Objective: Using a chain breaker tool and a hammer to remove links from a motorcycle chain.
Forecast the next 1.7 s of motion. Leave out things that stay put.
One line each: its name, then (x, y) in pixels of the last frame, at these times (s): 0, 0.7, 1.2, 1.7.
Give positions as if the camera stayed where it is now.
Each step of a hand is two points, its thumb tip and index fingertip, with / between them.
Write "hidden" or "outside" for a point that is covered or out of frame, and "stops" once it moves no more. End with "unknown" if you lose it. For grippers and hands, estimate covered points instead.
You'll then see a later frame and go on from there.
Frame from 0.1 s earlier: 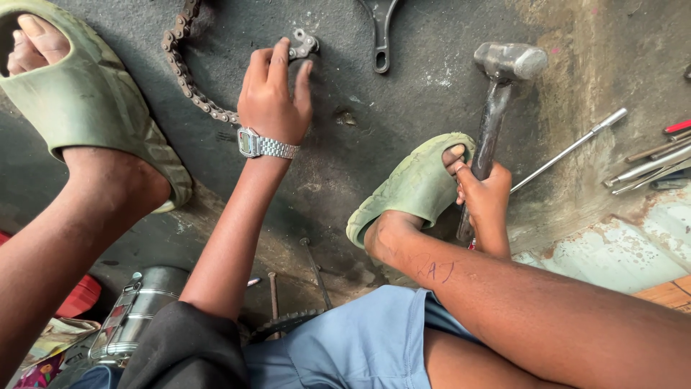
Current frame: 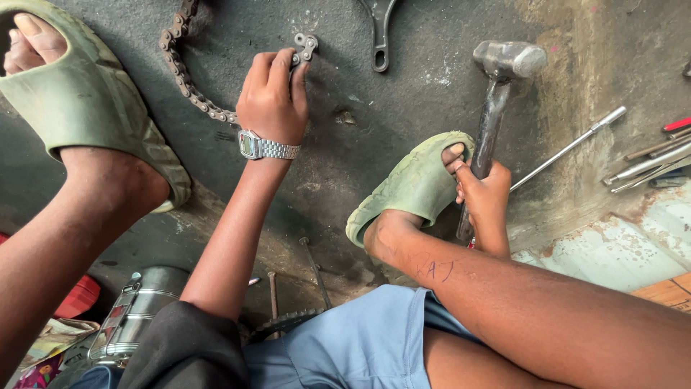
steel hammer with dark handle: (494, 110) (451, 115) (378, 104) (414, 108)
motorcycle roller chain: (198, 99) (198, 91) (197, 86) (194, 85)
left hand: (302, 64)/(288, 47) (312, 65)/(296, 69) (311, 69)/(295, 70) (306, 67)/(290, 65)
right hand: (458, 163)/(463, 169) (436, 178)/(443, 182) (391, 161)/(403, 159) (397, 161)/(406, 165)

